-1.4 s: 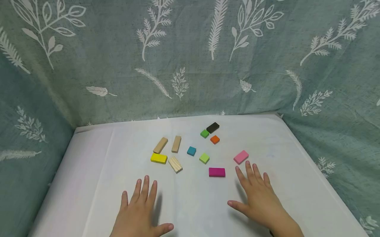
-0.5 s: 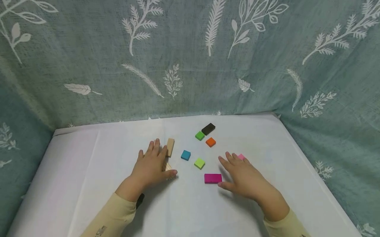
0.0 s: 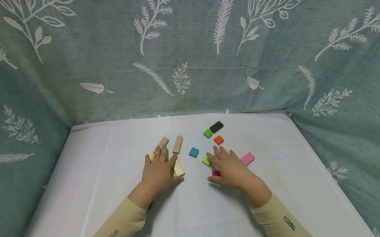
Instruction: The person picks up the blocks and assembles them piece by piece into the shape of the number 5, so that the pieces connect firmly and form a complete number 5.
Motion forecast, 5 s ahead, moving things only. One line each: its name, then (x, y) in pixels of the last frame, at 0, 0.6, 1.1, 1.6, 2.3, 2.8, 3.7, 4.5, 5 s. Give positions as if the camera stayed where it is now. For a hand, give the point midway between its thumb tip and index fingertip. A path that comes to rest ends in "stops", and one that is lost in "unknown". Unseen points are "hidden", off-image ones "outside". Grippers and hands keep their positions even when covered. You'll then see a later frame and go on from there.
long plain wooden block: (178, 144) (178, 144) (178, 144) (178, 144) (188, 141) (188, 140) (191, 135) stops
left hand: (174, 166) (173, 169) (172, 169) (173, 171) (180, 142) (177, 139) (181, 133) (185, 132) (154, 143)
right hand: (202, 167) (207, 168) (207, 167) (207, 167) (209, 142) (217, 129) (198, 133) (195, 133) (201, 145)

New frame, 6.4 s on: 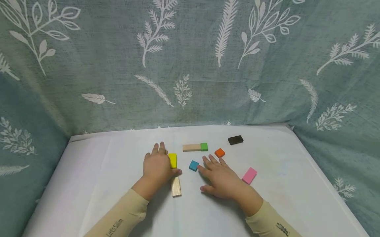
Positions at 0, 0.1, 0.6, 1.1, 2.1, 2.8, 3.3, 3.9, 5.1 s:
striped pale wooden block: (176, 187) (176, 187) (176, 187) (176, 187) (176, 187) (176, 187) (176, 187) (178, 185) (182, 167)
yellow block: (173, 161) (174, 161) (174, 160) (176, 160) (179, 152) stops
left hand: (168, 162) (169, 165) (170, 161) (174, 157) (176, 151) (175, 149) (171, 187) (174, 184) (178, 172)

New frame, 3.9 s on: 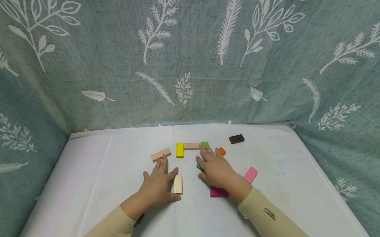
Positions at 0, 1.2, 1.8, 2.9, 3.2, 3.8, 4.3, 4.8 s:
striped pale wooden block: (178, 184) (182, 166) (181, 164) (179, 166) stops
blue square block: (200, 167) (201, 166) (201, 166) (201, 166) (201, 166) (196, 173) (183, 198) (181, 200)
lime square block: (206, 175) (206, 175) (206, 175) (208, 173) (208, 173) (208, 175) (196, 209) (194, 207)
magenta block: (219, 192) (219, 192) (219, 192) (219, 192) (219, 192) (215, 196) (222, 192) (210, 193)
left hand: (175, 183) (178, 171) (177, 169) (164, 156) (151, 161) (149, 164) (150, 161) (141, 165)

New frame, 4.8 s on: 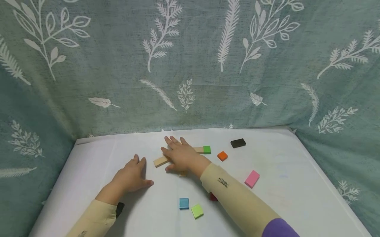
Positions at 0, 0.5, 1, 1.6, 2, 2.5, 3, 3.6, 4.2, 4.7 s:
long plain wooden block: (161, 161) (160, 162) (198, 168) (196, 173) (193, 174) (191, 175) (197, 173) stops
orange square block: (223, 156) (223, 156) (223, 156) (223, 156) (223, 156) (223, 156) (223, 156) (223, 156) (217, 165) (213, 168)
left hand: (145, 169) (145, 171) (171, 153) unknown
right hand: (159, 159) (157, 161) (192, 167) (192, 171) (190, 178) (189, 178) (203, 158) (221, 154) (213, 162) (209, 166)

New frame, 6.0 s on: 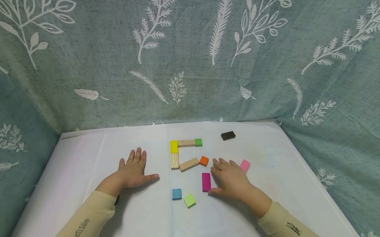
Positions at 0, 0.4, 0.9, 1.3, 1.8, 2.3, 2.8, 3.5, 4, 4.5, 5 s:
magenta block: (206, 182) (206, 182) (208, 183) (215, 173) (212, 172) stops
light pink block: (245, 167) (245, 167) (245, 167) (245, 167) (245, 167) (245, 167) (245, 167) (245, 167) (242, 167) (232, 175) (216, 199)
right hand: (205, 180) (201, 182) (203, 182) (208, 172) (206, 172) (209, 171) (209, 172) (240, 167) (237, 166) (226, 174) (212, 196)

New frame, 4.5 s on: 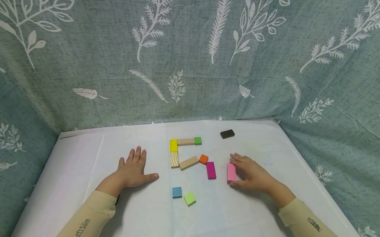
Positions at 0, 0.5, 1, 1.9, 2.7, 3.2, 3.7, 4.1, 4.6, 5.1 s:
dark brown block: (227, 134) (227, 134) (227, 134) (227, 134) (227, 134) (227, 134) (229, 133) (242, 155) (216, 217) (212, 215)
light pink block: (232, 172) (217, 196) (217, 198) (215, 190) stops
right hand: (225, 172) (212, 194) (214, 200) (209, 187) (210, 186) (226, 140) (225, 135) (234, 156) (211, 217) (208, 217)

